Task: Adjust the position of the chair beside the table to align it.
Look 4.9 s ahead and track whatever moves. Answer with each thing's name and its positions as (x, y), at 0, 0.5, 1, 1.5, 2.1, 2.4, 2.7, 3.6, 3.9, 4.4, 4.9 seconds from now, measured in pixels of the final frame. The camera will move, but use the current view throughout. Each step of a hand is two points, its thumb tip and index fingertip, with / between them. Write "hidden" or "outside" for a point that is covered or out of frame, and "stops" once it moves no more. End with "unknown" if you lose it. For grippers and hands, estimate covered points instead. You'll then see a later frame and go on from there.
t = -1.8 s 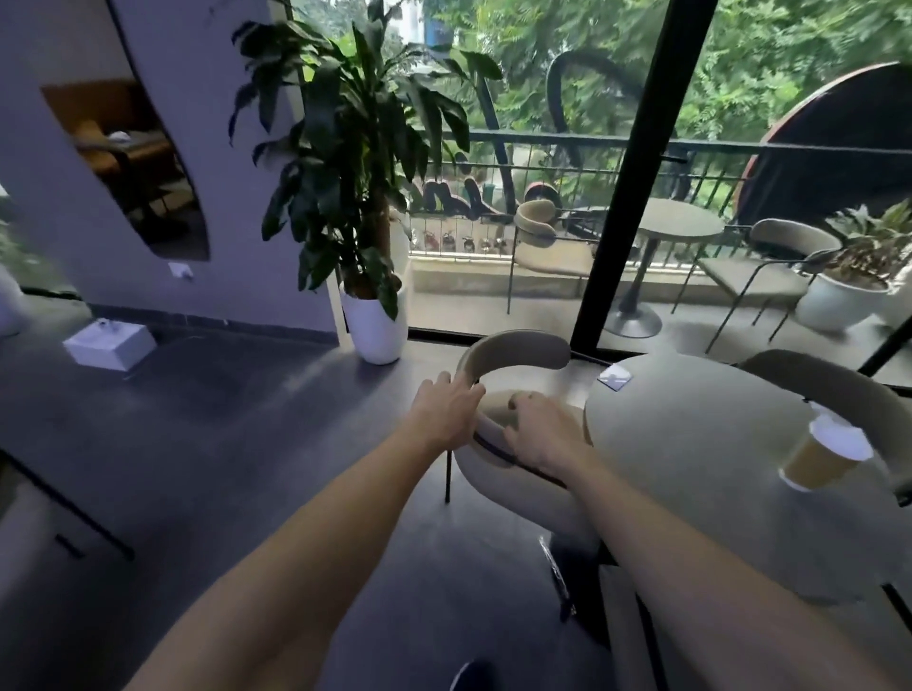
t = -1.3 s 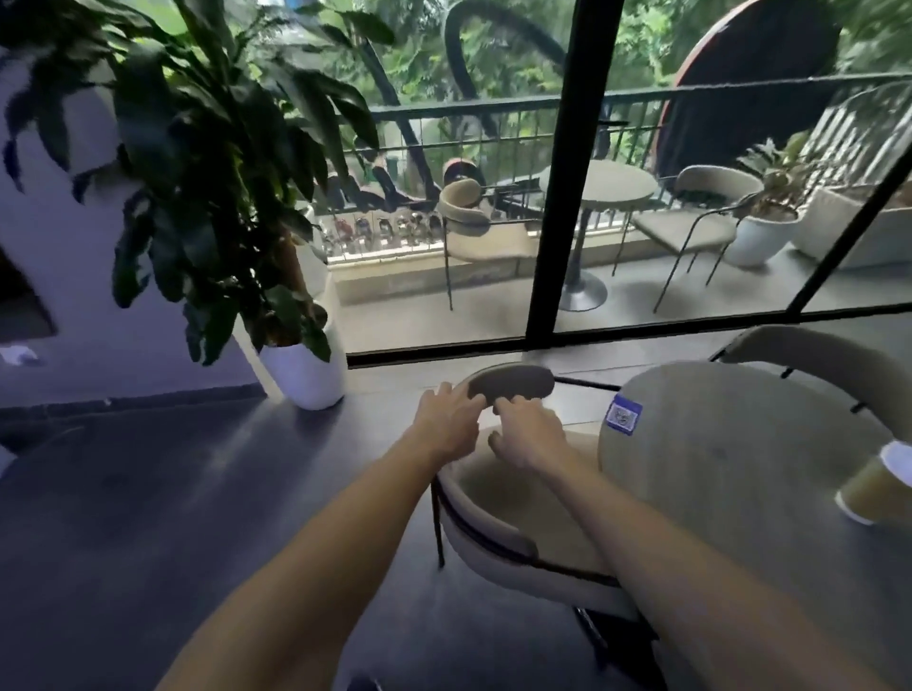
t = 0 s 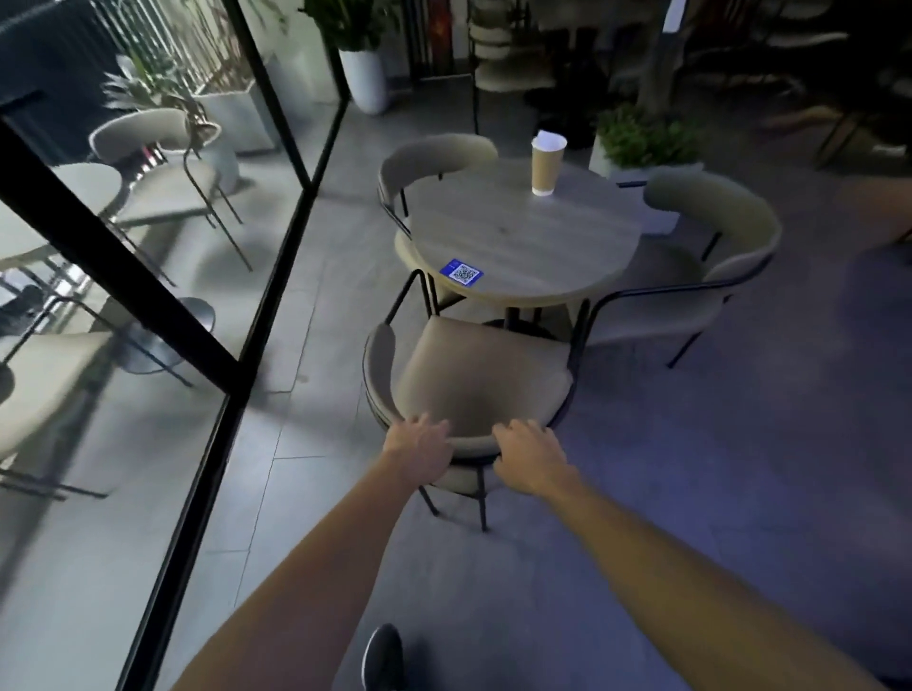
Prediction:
beige padded chair with black frame: (475, 388) (464, 391) (467, 394) (463, 401) (459, 405) (457, 406) (457, 406) (454, 410) (451, 408) (434, 405) (434, 405)
left hand: (446, 440)/(439, 429) (401, 443)/(405, 417) (402, 437)/(404, 424) (386, 446)/(392, 435) (381, 449)/(387, 437) (379, 451)/(383, 441) (379, 452)/(384, 440) (376, 462)/(382, 445) (372, 444)/(373, 433) (347, 340)/(352, 329) (271, 223)/(280, 215)
right hand: (506, 452)/(504, 441) (453, 459)/(457, 440) (434, 449)/(450, 437) (424, 463)/(435, 453) (421, 467)/(430, 457) (417, 471)/(428, 459) (417, 471)/(428, 460) (417, 484)/(427, 472) (401, 468)/(415, 456) (365, 355)/(381, 341) (289, 237)/(307, 232)

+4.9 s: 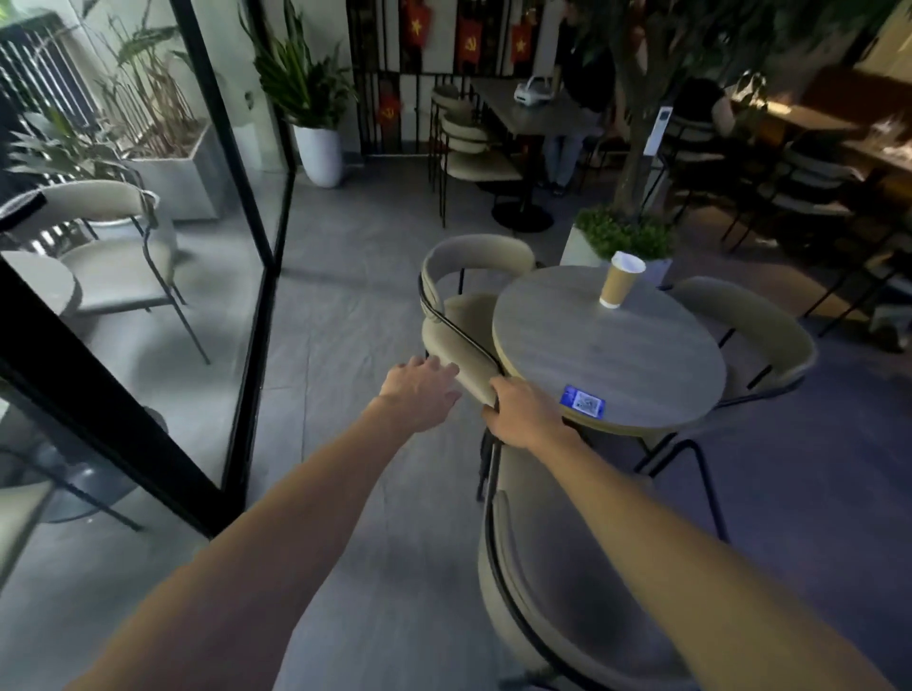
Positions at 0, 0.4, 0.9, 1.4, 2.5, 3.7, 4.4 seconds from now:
left hand: (458, 391)/(450, 373) (414, 293)/(415, 279) (400, 207)/(404, 202) (449, 187)/(459, 187) (455, 223)/(469, 234) (448, 241)/(451, 249) (434, 240)/(436, 249)
right hand: (482, 408)/(492, 396) (431, 297)/(440, 291) (416, 208)/(426, 209) (453, 185)/(470, 187) (453, 228)/(459, 240) (427, 251)/(430, 256) (411, 250)/(415, 257)

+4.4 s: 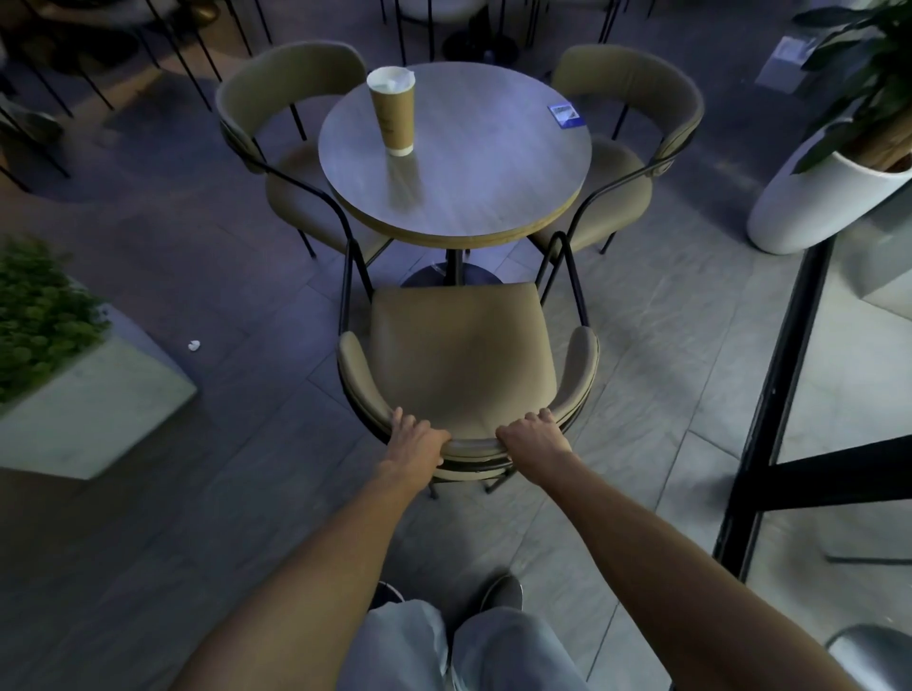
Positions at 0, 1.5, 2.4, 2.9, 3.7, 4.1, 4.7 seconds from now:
left hand: (436, 449)/(446, 437) (430, 439)/(424, 417) (187, 233)/(185, 224) (157, 85)/(159, 77) (257, 30)/(283, 25) (244, 21)/(273, 22) (217, 26)/(238, 37)
right hand: (516, 439)/(510, 435) (468, 446)/(468, 413) (230, 248)/(252, 218) (181, 105)/(207, 91) (256, 35)/(287, 40) (230, 18)/(259, 27) (195, 24)/(213, 41)

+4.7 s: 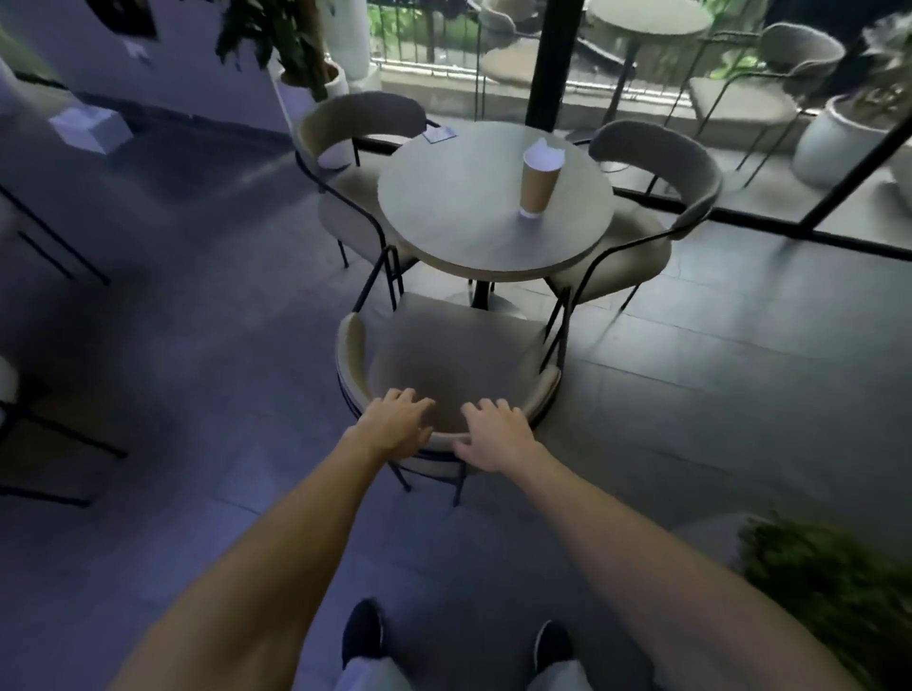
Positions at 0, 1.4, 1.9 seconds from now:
left hand: (431, 427)/(430, 404) (414, 443)/(430, 435) (422, 448)/(443, 440)
right hand: (456, 442)/(468, 414) (465, 451)/(464, 448) (480, 455)/(478, 452)

